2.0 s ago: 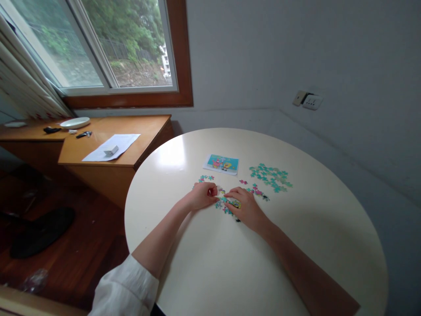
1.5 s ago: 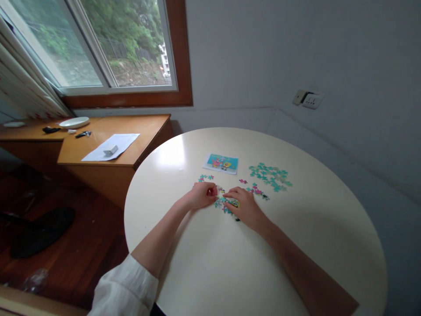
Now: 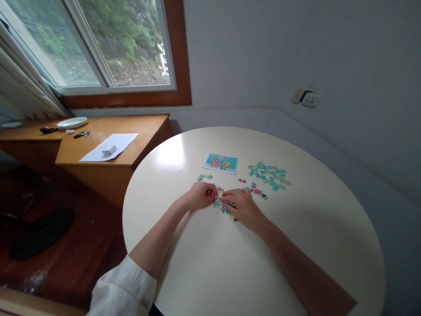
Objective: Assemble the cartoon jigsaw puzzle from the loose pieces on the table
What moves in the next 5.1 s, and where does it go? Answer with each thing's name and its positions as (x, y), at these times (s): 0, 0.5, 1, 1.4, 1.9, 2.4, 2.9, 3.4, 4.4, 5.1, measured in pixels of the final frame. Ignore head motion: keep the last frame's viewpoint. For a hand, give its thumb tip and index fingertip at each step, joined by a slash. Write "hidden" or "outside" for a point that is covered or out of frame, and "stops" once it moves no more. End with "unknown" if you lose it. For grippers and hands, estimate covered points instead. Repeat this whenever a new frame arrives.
assembled SpongeBob puzzle section: (232, 207) (232, 207) (232, 207) (232, 207) (232, 207) (234, 207) (238, 207) (240, 209) (241, 212) (241, 212)
left hand: (212, 198)/(215, 200) (212, 198)/(216, 201) (212, 199)/(219, 202) (215, 203)/(219, 201) (215, 206)/(218, 201) (215, 198)/(215, 198) (195, 172)/(197, 175) (196, 178)/(202, 174) (195, 192)/(192, 188) (196, 186)/(195, 183)
right hand: (224, 202)/(219, 202) (225, 201)/(219, 202) (233, 199)/(226, 201) (234, 199)/(227, 200) (232, 200)/(226, 201) (227, 205)/(225, 206) (233, 204)/(233, 209) (235, 206)/(236, 211) (234, 205)/(235, 211) (263, 184)/(255, 182)

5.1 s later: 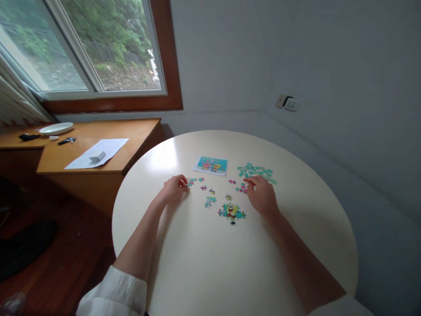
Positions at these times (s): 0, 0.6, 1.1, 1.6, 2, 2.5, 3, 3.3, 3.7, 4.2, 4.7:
blue and pink puzzle piece: (192, 182) (192, 182) (192, 182) (192, 182) (192, 182) (192, 182) (192, 182) (193, 181) (194, 182) (195, 181) (200, 178)
left hand: (188, 189)/(187, 186) (186, 185)/(187, 186) (185, 185)/(187, 185) (185, 185)/(188, 186) (186, 185)/(189, 185) (185, 184)/(189, 180) (186, 182)/(189, 180) (193, 181)/(192, 178) (192, 184)/(193, 183) (192, 184)/(193, 184) (199, 178)/(201, 176)
right hand: (251, 183)/(244, 182) (257, 187)/(252, 185) (245, 191)/(244, 190) (249, 184)/(246, 187) (251, 183)/(249, 185) (250, 183)/(248, 186) (248, 188)/(247, 192) (245, 189)/(245, 191) (244, 188)/(244, 191) (243, 190)/(242, 191) (240, 190)/(239, 192)

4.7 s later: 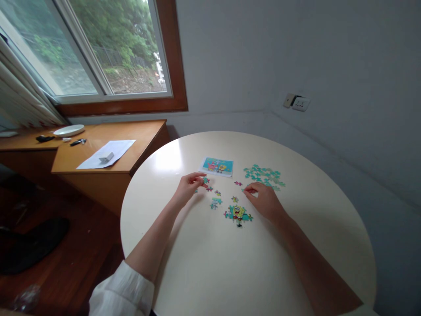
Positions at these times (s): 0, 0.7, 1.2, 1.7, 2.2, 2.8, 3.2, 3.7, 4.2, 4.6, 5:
blue and pink puzzle piece: (206, 180) (216, 191) (219, 194) (220, 195) (211, 192) (214, 201) (215, 204) stops
left hand: (205, 180)/(206, 177) (220, 192)/(214, 194) (222, 195)/(217, 197) (223, 196)/(217, 198) (213, 192)/(208, 193) (214, 203)/(211, 199) stops
right hand: (247, 192)/(245, 194) (227, 199)/(224, 189) (223, 201)/(221, 196) (223, 201)/(222, 197) (222, 205)/(221, 203) (222, 208)/(222, 206) (221, 208)/(221, 206) (222, 209)/(222, 206) (222, 209)/(220, 206) (227, 205)/(219, 207) (227, 204)/(218, 207)

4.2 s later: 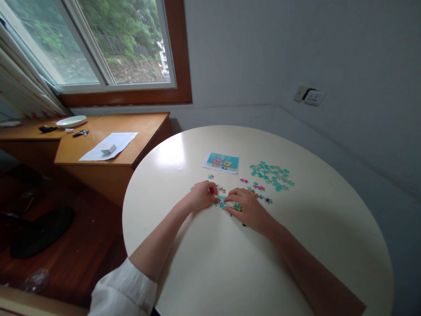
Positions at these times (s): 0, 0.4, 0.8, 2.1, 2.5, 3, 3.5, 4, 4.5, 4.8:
small teal cluster of joined puzzle pieces: (222, 201) (222, 200) (221, 200) (223, 201) (221, 202) (222, 201) (226, 205) stops
left hand: (218, 201)/(216, 197) (218, 201)/(216, 197) (218, 201)/(216, 197) (220, 201)/(220, 193) (219, 208)/(219, 196) (221, 207)/(219, 197) (231, 216)/(230, 206) (232, 217)/(231, 212) stops
right hand: (227, 207)/(225, 204) (232, 202)/(223, 205) (232, 202)/(223, 205) (242, 197)/(233, 199) (239, 203)/(238, 200) (237, 217)/(234, 203) (238, 218)/(235, 204) (237, 217)/(235, 206) (237, 218)/(235, 206) (237, 212)/(235, 206)

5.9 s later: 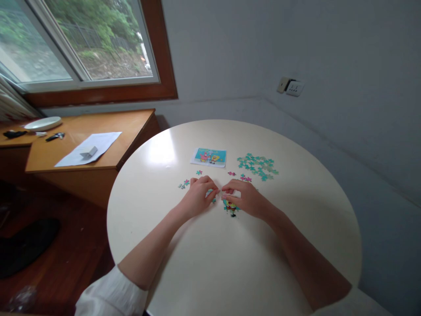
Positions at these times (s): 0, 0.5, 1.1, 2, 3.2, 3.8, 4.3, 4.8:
blue and pink puzzle piece: (220, 191) (215, 200) (205, 214) stops
left hand: (218, 191)/(218, 195) (201, 174)/(201, 181) (183, 166)/(186, 171) (208, 201)/(206, 189) (212, 200)/(210, 191) (215, 202)/(213, 193) (215, 201)/(212, 192) (214, 198)/(212, 189)
right hand: (224, 197)/(221, 194) (216, 199)/(216, 202) (209, 210)/(207, 215) (214, 202)/(211, 191) (228, 196)/(224, 193) (229, 197)/(225, 195) stops

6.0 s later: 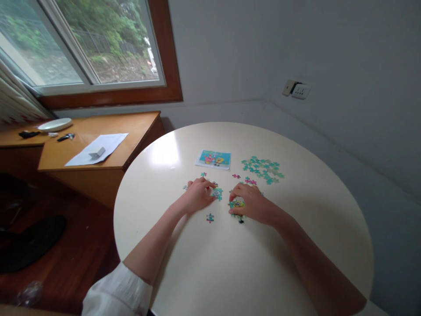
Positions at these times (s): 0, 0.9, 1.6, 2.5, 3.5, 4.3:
teal patterned puzzle piece: (185, 188) (185, 188) (187, 189) (197, 188) (216, 192) (216, 192)
left hand: (215, 197)/(215, 189) (187, 179)/(186, 181) (184, 191)/(185, 190) (194, 191)/(195, 190) (215, 193)/(210, 194) (216, 192)/(214, 195)
right hand: (231, 209)/(231, 204) (229, 195)/(232, 200) (228, 195)/(232, 201) (227, 196)/(230, 201) (222, 197)/(221, 196) (220, 195)/(218, 196)

